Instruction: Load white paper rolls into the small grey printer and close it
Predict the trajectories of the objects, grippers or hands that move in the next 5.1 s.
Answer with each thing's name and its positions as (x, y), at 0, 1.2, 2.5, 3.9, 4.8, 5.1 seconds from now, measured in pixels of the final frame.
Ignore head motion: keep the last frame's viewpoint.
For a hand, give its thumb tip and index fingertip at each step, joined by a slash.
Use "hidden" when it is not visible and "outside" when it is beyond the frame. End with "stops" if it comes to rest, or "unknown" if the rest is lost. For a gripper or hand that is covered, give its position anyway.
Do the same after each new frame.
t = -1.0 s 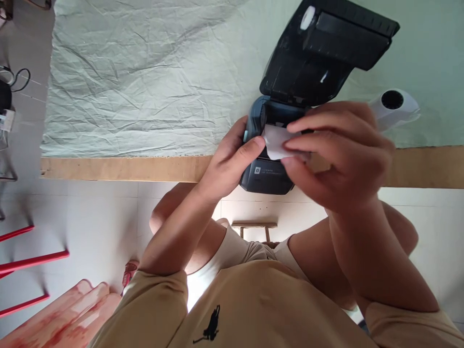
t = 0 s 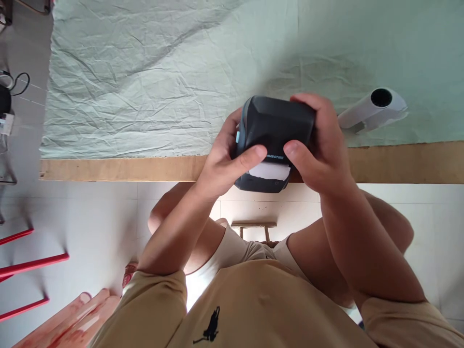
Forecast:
thick white paper roll with narrow core: (269, 171) (263, 164) (346, 123) hidden hidden (325, 125)
thin white paper roll with wide black core: (368, 109) (368, 109) (368, 109) (343, 124) (271, 144) (274, 151)
left hand: (261, 153)/(261, 114) (224, 101)/(248, 139) (251, 118)/(264, 132) (247, 126)/(264, 131) (265, 155)/(256, 102) (267, 175)/(258, 102)
right hand: (285, 146)/(285, 105) (283, 156)/(298, 99) (320, 130)/(319, 111) (308, 139)/(322, 116) (284, 157)/(277, 156) (307, 148)/(365, 52)

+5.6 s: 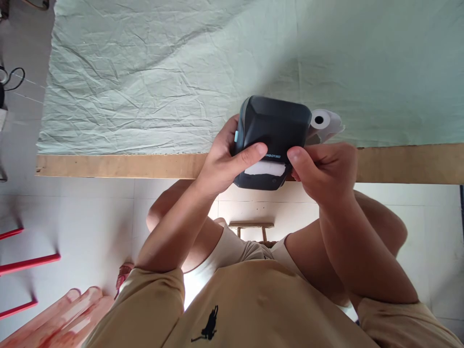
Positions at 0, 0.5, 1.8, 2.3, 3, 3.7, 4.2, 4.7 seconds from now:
thin white paper roll with wide black core: (265, 169) (265, 168) (269, 137) (283, 148) (375, 102) (380, 97) stops
left hand: (258, 148)/(258, 122) (244, 132)/(261, 119) (251, 125)/(261, 136) (250, 125)/(261, 137) (257, 119)/(264, 134) (247, 118)/(263, 132) (237, 111)/(269, 128) (245, 106)/(266, 129)
right hand: (280, 145)/(310, 182) (274, 150)/(308, 178) (269, 139)/(269, 137) (292, 153)/(282, 138) (359, 115)/(377, 85) (305, 138)/(311, 110) (304, 143)/(308, 107) (304, 147)/(310, 115)

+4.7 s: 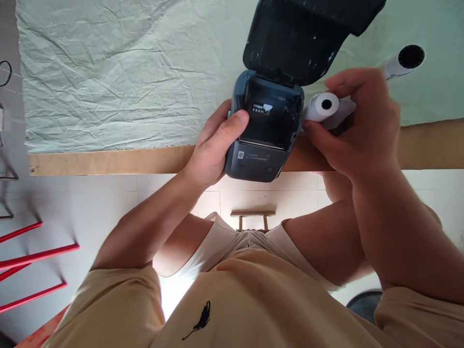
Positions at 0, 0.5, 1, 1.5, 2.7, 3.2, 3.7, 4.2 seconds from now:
small grey printer: (264, 125) (267, 121) (268, 122) (269, 123) (271, 126) (270, 127) (266, 120) (272, 118)
thick white paper roll with narrow core: (323, 108) (325, 110) (322, 110) hidden (272, 149) (264, 155) (263, 149) (274, 131)
left hand: (228, 86)/(258, 114) (239, 75)/(262, 108) (253, 88)/(259, 110) (247, 102)/(262, 111) (268, 144)/(255, 86) (262, 124)/(262, 105) (223, 67)/(262, 105) (249, 93)/(258, 115)
right hand: (305, 133)/(311, 94) (307, 130)/(309, 108) (302, 130)/(310, 102) unknown

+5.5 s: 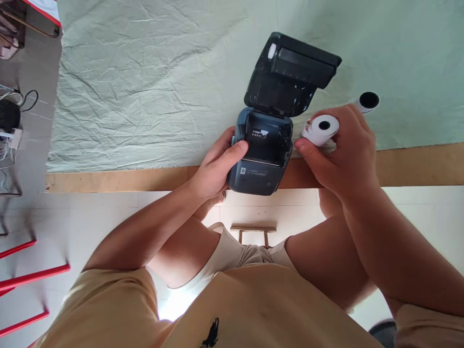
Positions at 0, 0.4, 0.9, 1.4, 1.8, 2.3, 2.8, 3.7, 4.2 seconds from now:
thick white paper roll with narrow core: (320, 130) (311, 136) stops
thin white paper roll with wide black core: (364, 103) (364, 103) (344, 114) (296, 142) (267, 145) (264, 157) (258, 179) (260, 174) (256, 172)
left hand: (250, 129)/(254, 140) (248, 133)/(254, 140) (248, 137)/(253, 142) (244, 134)/(254, 138) (243, 138)/(254, 138) (262, 165)/(252, 114) (253, 155)/(254, 132) (239, 128)/(255, 124) (227, 111)/(249, 145)
right hand: (291, 144)/(302, 130) (323, 132)/(332, 106) (331, 132)/(337, 92) (284, 150)/(287, 148) (281, 146)/(270, 160) (302, 153)/(320, 92) (284, 161)/(305, 191) (265, 161)/(295, 185) (266, 167)/(293, 185)

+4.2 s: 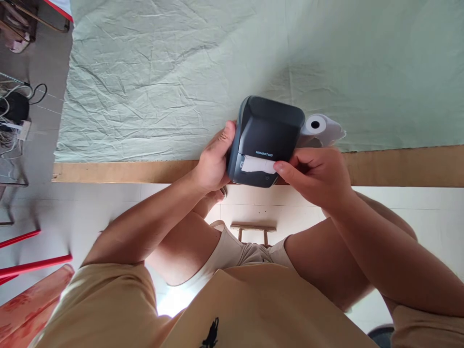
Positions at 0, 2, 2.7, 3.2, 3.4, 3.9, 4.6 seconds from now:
thin white paper roll with wide black core: (259, 165) (269, 137) (360, 112) (441, 90) (423, 89) (353, 107) (349, 106)
right hand: (269, 162)/(295, 181) (277, 139)/(282, 140) unknown

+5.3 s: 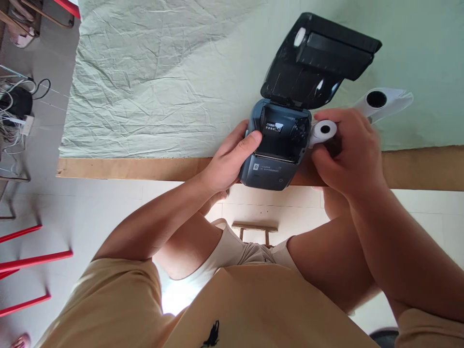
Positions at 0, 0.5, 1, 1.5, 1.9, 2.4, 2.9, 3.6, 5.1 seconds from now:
thick white paper roll with narrow core: (323, 131) (321, 127) (302, 133) (286, 138) (278, 148) (280, 152) (275, 169) stops
left hand: (265, 118)/(264, 133) (257, 120)/(267, 133) (266, 128)/(272, 128) (264, 145)/(271, 131) (264, 145)/(272, 131) (262, 173)/(265, 106) (264, 146)/(269, 115) (271, 147)/(268, 118) (272, 149)/(268, 120)
right hand: (315, 149)/(307, 122) (310, 147)/(319, 114) (295, 141)/(305, 132) (284, 138)/(279, 146) (275, 160)/(277, 168) (325, 140)/(348, 86) (283, 153)/(293, 108) (279, 150)/(294, 106) (281, 153)/(290, 110)

